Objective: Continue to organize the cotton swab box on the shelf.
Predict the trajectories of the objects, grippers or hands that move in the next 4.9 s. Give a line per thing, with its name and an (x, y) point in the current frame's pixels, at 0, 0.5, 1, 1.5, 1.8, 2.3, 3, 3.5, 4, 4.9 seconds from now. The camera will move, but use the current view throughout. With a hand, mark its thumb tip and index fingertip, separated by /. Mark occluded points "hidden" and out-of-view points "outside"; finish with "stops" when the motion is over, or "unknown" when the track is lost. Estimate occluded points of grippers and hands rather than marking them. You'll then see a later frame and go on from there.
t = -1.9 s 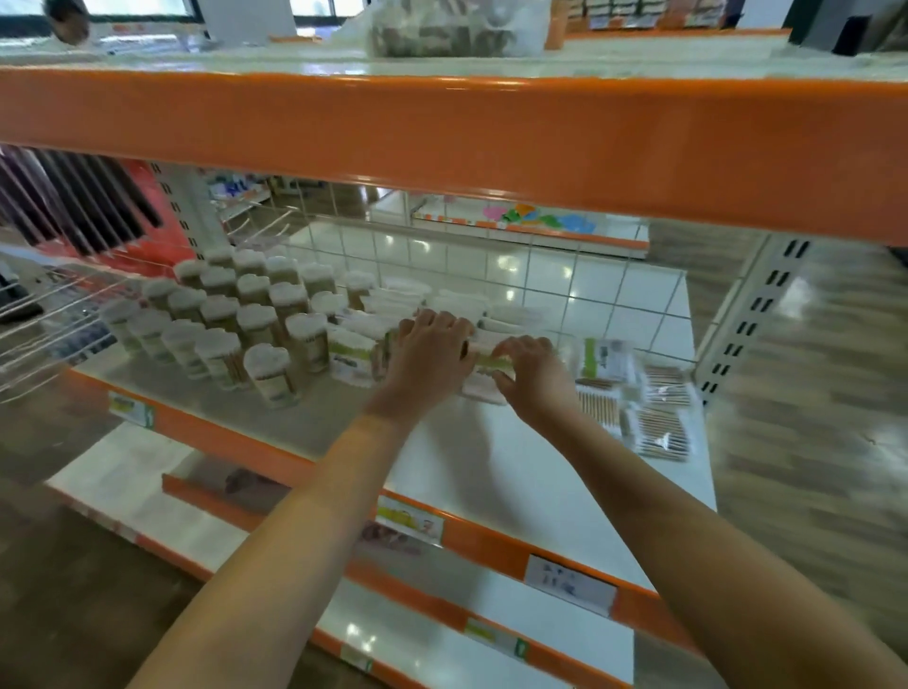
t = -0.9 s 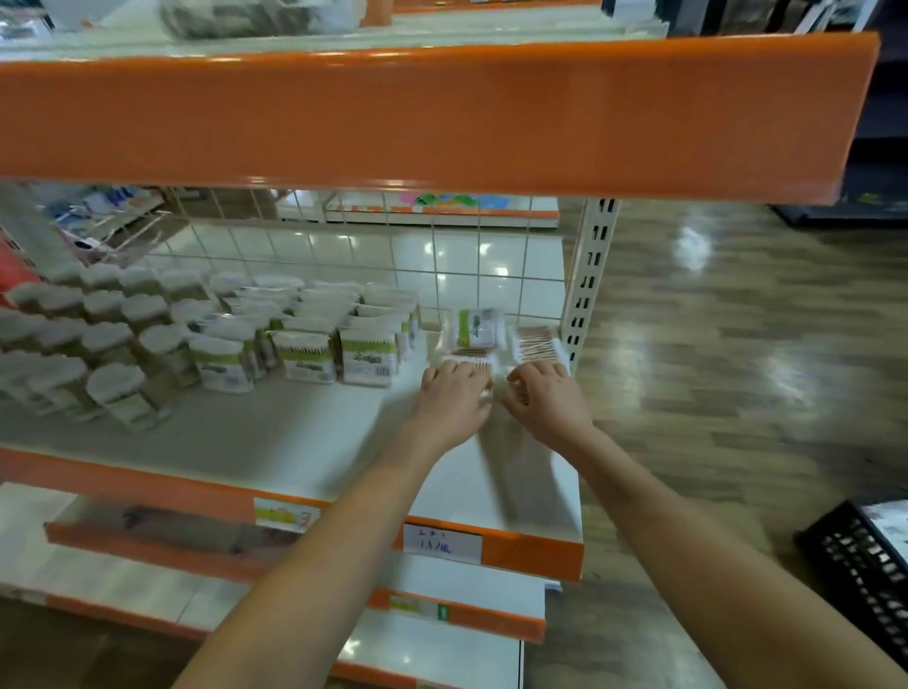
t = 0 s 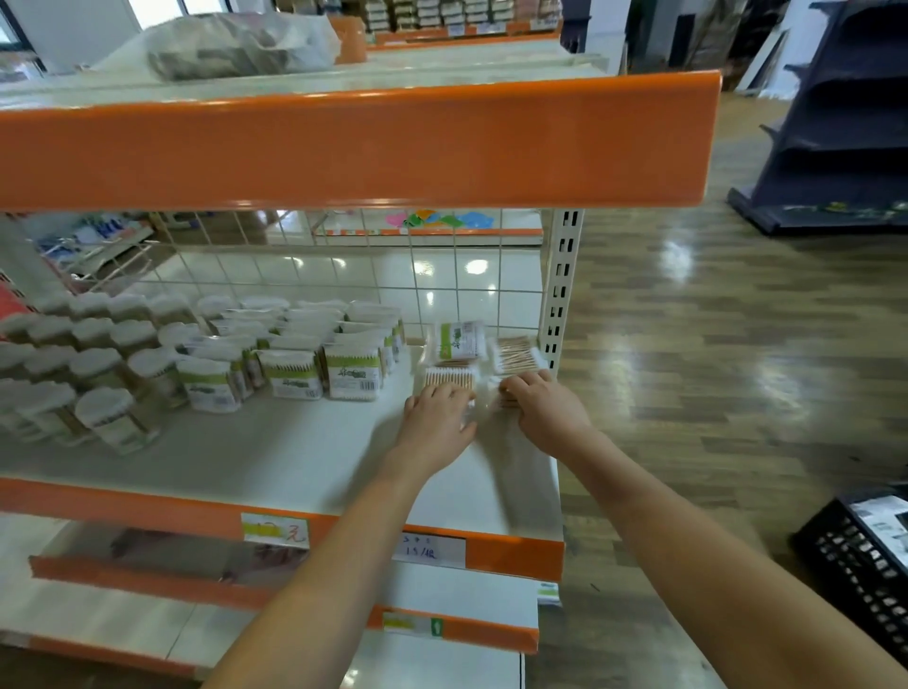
cotton swab pack with green label: (506, 393) (496, 357) (476, 374) (445, 400) (390, 415) (312, 418) (288, 406) (283, 388) (281, 382) (276, 385)
left hand: (473, 415)/(470, 388) (471, 370)/(466, 355) (456, 371)/(463, 367) (434, 392)/(432, 364) (379, 408)/(373, 406) (302, 408)/(307, 391) (275, 382)/(281, 379) (264, 361)/(276, 357) (263, 363)/(268, 341) (417, 358)/(422, 332)
right hand: (530, 401)/(506, 385) (514, 369)/(505, 349) (495, 387)/(483, 370) (459, 425)/(451, 410) (405, 440)/(400, 427) (340, 440)/(344, 432) (314, 418)/(317, 413) (305, 399)/(313, 396) (308, 393)/(315, 397) (439, 368)/(447, 347)

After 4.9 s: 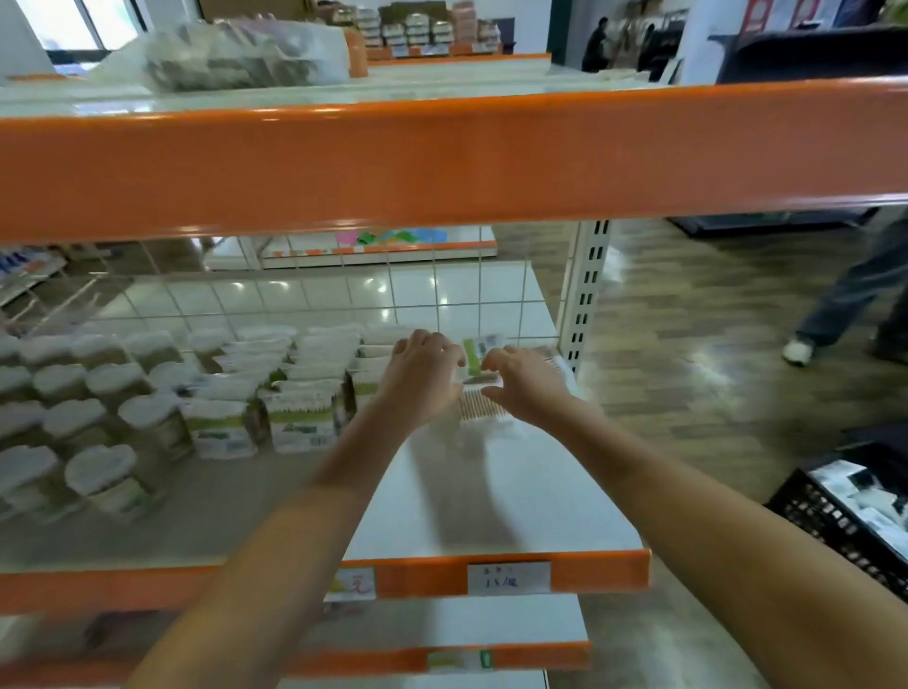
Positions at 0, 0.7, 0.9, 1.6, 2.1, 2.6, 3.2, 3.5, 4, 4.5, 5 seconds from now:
cotton swab pack with green label: (480, 403) (496, 400) (496, 403) (491, 406) (512, 398) (511, 405) (514, 392) (495, 386) (518, 380) (499, 391) (445, 447)
left hand: (462, 376)/(461, 349) (491, 416)/(477, 399) (495, 420)/(478, 390) (498, 432)/(476, 374) (504, 406)/(496, 392) (502, 411)/(488, 387) (501, 407)/(497, 394) (487, 395)/(472, 389) (504, 371)/(504, 374) (482, 380)/(488, 370) (422, 441)/(422, 421)
right hand: (482, 385)/(484, 363) (516, 408)/(514, 377) (517, 413)/(515, 384) (504, 403)/(510, 394) (529, 399)/(524, 389) (530, 410)/(526, 383) (529, 408)/(514, 396) (520, 413)/(533, 363) (511, 420)/(524, 369) (523, 419)/(497, 404) (474, 463)/(464, 457)

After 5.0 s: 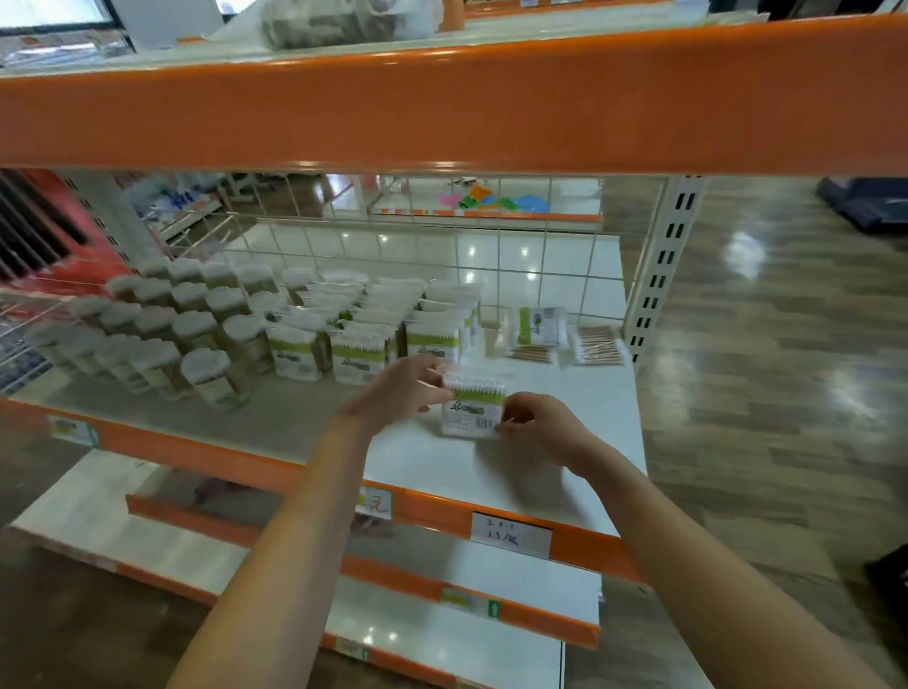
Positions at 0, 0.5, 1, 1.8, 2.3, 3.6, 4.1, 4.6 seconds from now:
cotton swab pack with green label: (474, 405) (427, 378) (428, 362) stops
left hand: (453, 395)/(456, 376) (406, 358)/(405, 336) (404, 338)/(405, 317) (554, 369)/(554, 356) (791, 444)/(771, 415) (759, 511)/(742, 498) (678, 554)/(666, 543) (617, 577)/(605, 567)
right hand: (500, 425)/(492, 418) (449, 390)/(454, 382) (448, 371)/(458, 365) (599, 389)/(595, 372) (837, 459)/(819, 427) (808, 535)/(798, 522) (714, 577)/(713, 563) (674, 590)/(673, 575)

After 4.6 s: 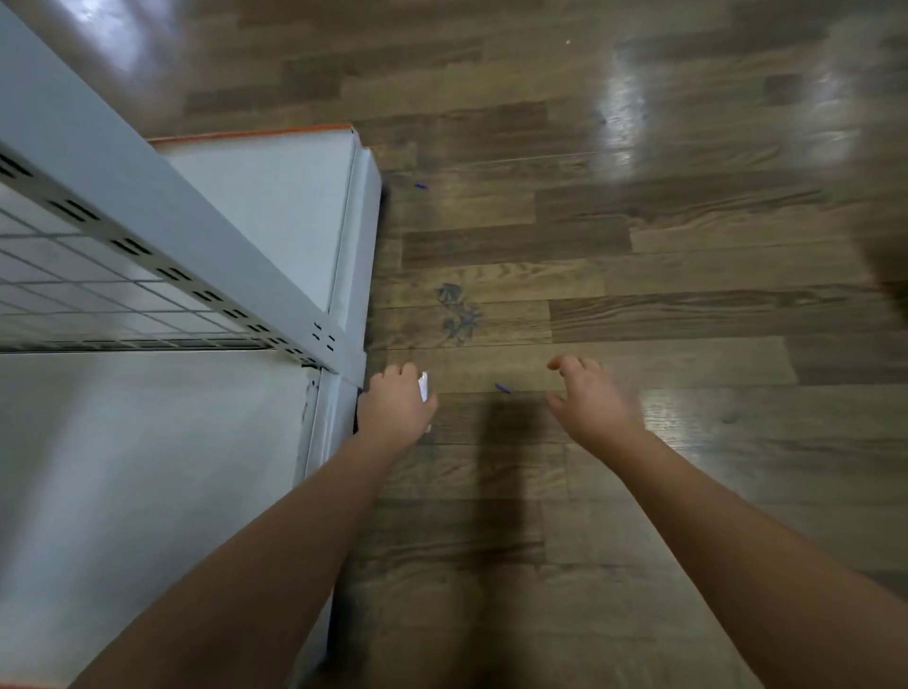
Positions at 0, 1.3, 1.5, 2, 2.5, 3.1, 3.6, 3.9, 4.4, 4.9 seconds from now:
cotton swab pack with green label: (421, 393) (464, 366) (475, 359) (790, 62) hidden hidden hidden hidden hidden hidden
left hand: (432, 387)/(413, 372) (462, 369)/(450, 362) (478, 359)/(463, 352) unknown
right hand: (545, 387)/(549, 355) (569, 381)/(572, 348) (620, 376)/(622, 336) unknown

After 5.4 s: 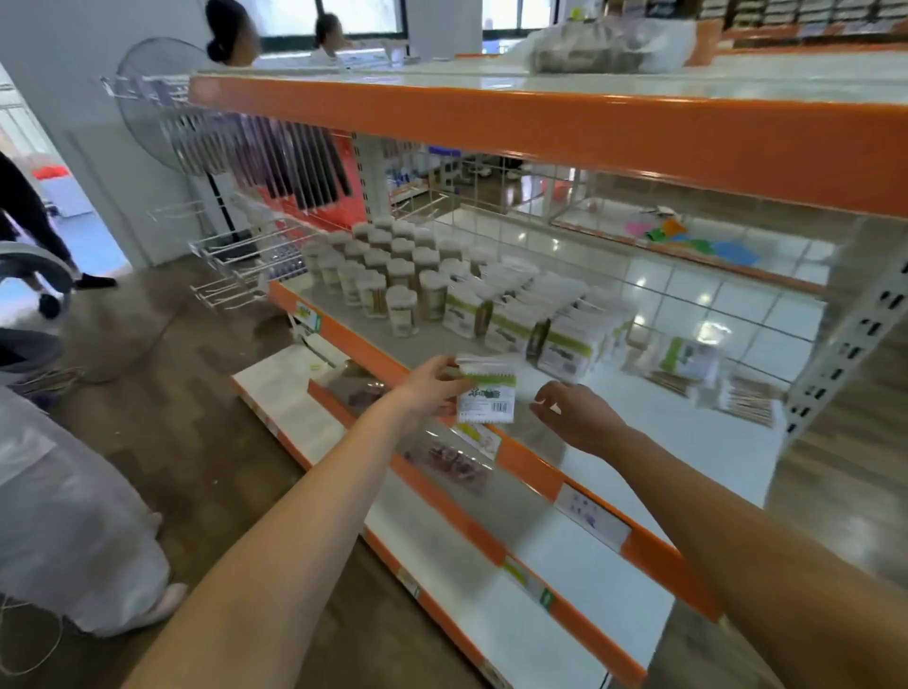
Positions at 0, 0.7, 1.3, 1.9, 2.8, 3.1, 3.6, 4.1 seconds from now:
cotton swab pack with green label: (487, 391) (460, 343) (444, 329) (454, 313) stops
left hand: (475, 383)/(468, 369) (449, 336)/(447, 329) (438, 312)/(447, 305) (444, 292)/(459, 289) (483, 321)/(501, 301) (454, 288)/(456, 265) (448, 290)/(438, 276) (448, 288)/(450, 290)
right hand: (531, 401)/(538, 397) (478, 358)/(486, 359) (452, 346)/(462, 351) (455, 329)/(473, 329) (496, 358)/(515, 356) (456, 342)/(478, 336) (444, 330)/(472, 326) (448, 328)/(473, 308)

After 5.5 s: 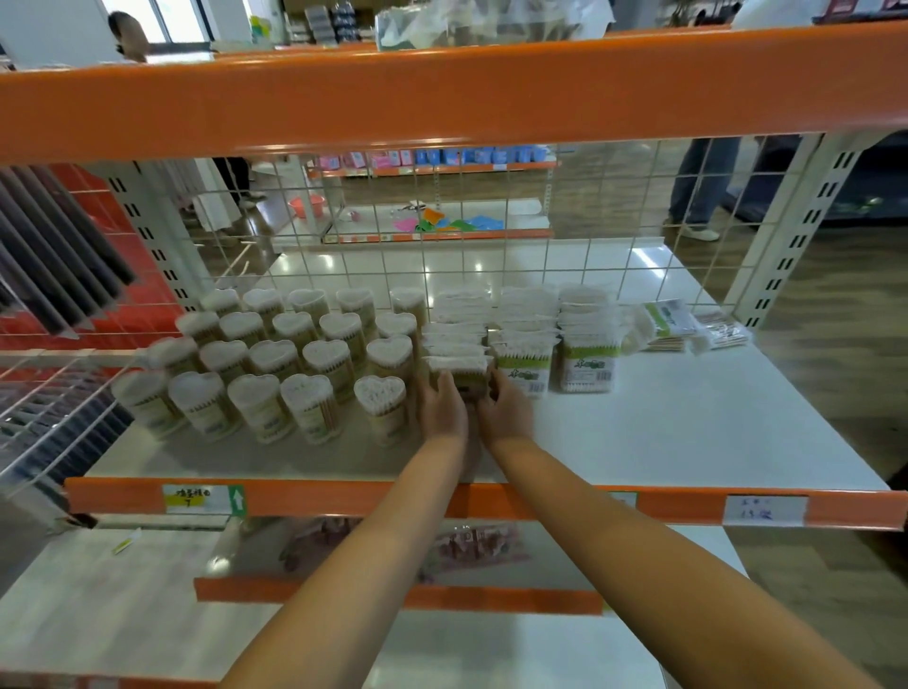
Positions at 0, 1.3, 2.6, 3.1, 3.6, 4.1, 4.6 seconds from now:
cotton swab pack with green label: (667, 320) (667, 320) (665, 318) (718, 328) (694, 350) (605, 388) (543, 392)
left hand: (442, 372)/(427, 361) (700, 378)/(677, 352) (655, 320)/(650, 335) (702, 319)/(700, 325) (691, 336)/(675, 331) (599, 373)/(582, 363) (530, 375)/(527, 373)
right hand: (477, 389)/(477, 368) (722, 383)/(707, 356) (706, 342)/(685, 328) (736, 355)/(715, 344) (705, 382)/(683, 364) (630, 422)/(619, 406) (564, 409)/(562, 402)

